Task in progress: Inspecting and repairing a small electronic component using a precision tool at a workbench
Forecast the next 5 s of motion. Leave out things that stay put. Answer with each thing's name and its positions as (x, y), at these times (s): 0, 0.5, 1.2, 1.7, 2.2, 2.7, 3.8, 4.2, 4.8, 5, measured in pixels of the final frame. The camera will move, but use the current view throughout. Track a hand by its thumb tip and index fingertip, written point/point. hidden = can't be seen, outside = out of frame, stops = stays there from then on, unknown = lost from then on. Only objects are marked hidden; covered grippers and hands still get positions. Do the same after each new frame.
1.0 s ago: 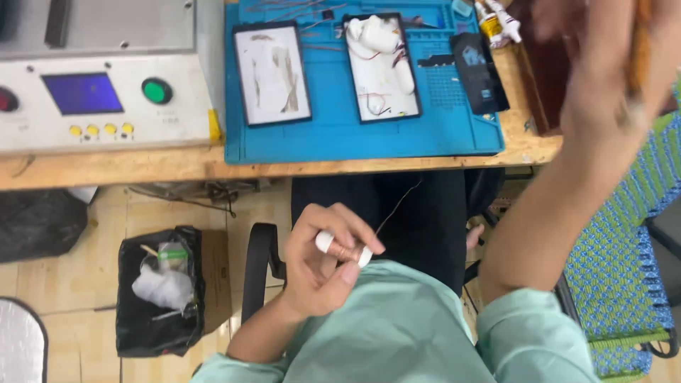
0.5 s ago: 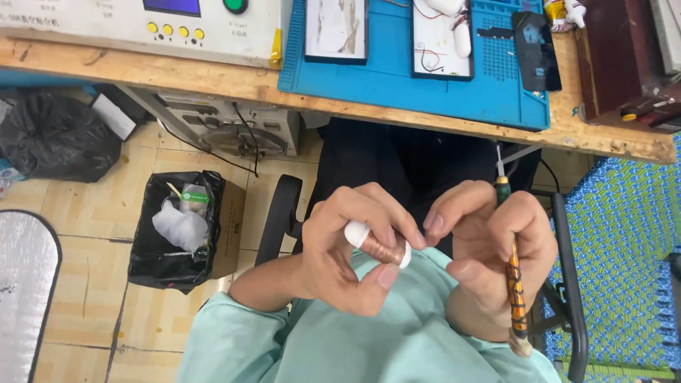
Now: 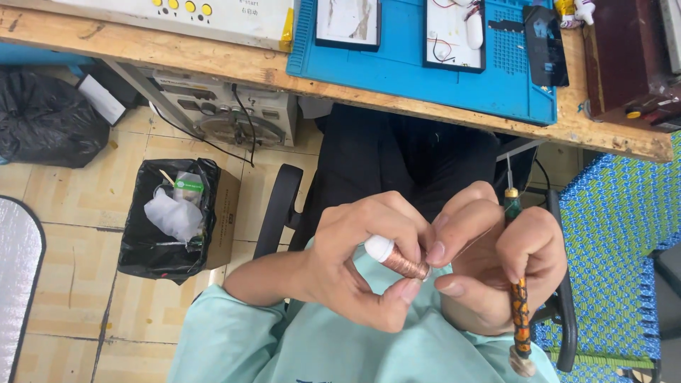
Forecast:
white earbud case wrapped in copper wire: (398, 260) (403, 264) (399, 261) (401, 276) (397, 282) (395, 282) (390, 274) (390, 281) (390, 273) (402, 267)
precision knife with orange and green handle: (516, 266) (515, 267) (510, 262) (514, 272) (511, 285) (509, 287) (502, 284) (504, 290) (503, 285) (513, 275)
left hand: (420, 278)/(415, 257) (427, 278)/(421, 257) (424, 272)/(415, 254) (426, 287)/(422, 265) (425, 298)/(421, 271) (424, 297)/(420, 271) (417, 289)/(415, 265) (415, 296)/(413, 271) (416, 287)/(413, 265) (427, 284)/(423, 257)
right hand: (440, 283)/(503, 269) (438, 274)/(502, 274) (436, 269)/(494, 268) (441, 280)/(493, 285) (435, 289)/(492, 299) (433, 288)/(491, 299) (430, 281)/(480, 293) (428, 289)/(479, 299) (431, 287)/(478, 291) (439, 277)/(490, 281)

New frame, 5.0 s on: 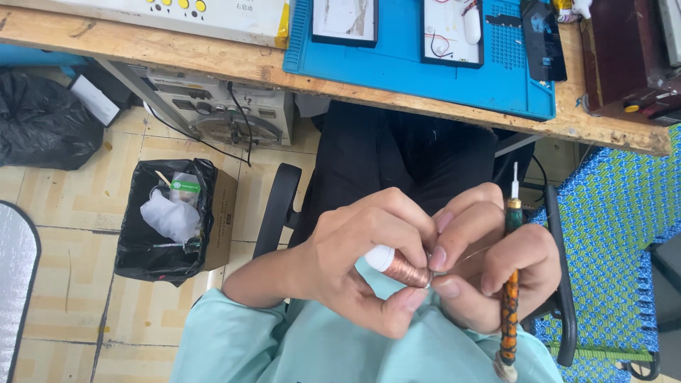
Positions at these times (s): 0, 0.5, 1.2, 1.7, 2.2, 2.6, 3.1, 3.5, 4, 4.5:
white earbud case wrapped in copper wire: (399, 267) (415, 259) (418, 223) (423, 202) (425, 204) (418, 207) (420, 219) stops
precision knife with orange and green handle: (512, 273) (528, 260) (525, 259) (518, 257) (517, 268) (508, 279) (518, 286) stops
left hand: (425, 284)/(421, 258) (435, 292)/(436, 249) (439, 263)/(423, 205) (430, 241)/(427, 150) (425, 247)/(426, 183) (423, 246)/(420, 173) (423, 250)/(437, 198) (423, 255)/(429, 213) (424, 267)/(434, 221) (424, 263)/(436, 215)
right hand: (438, 277)/(488, 281) (462, 261)/(502, 264) (462, 251)/(500, 257) (456, 239)/(491, 254) (456, 251)/(489, 267) (445, 252)/(481, 271) (450, 266)/(490, 283) (446, 262)/(493, 281) (445, 270)/(493, 292) (445, 266)/(493, 288)

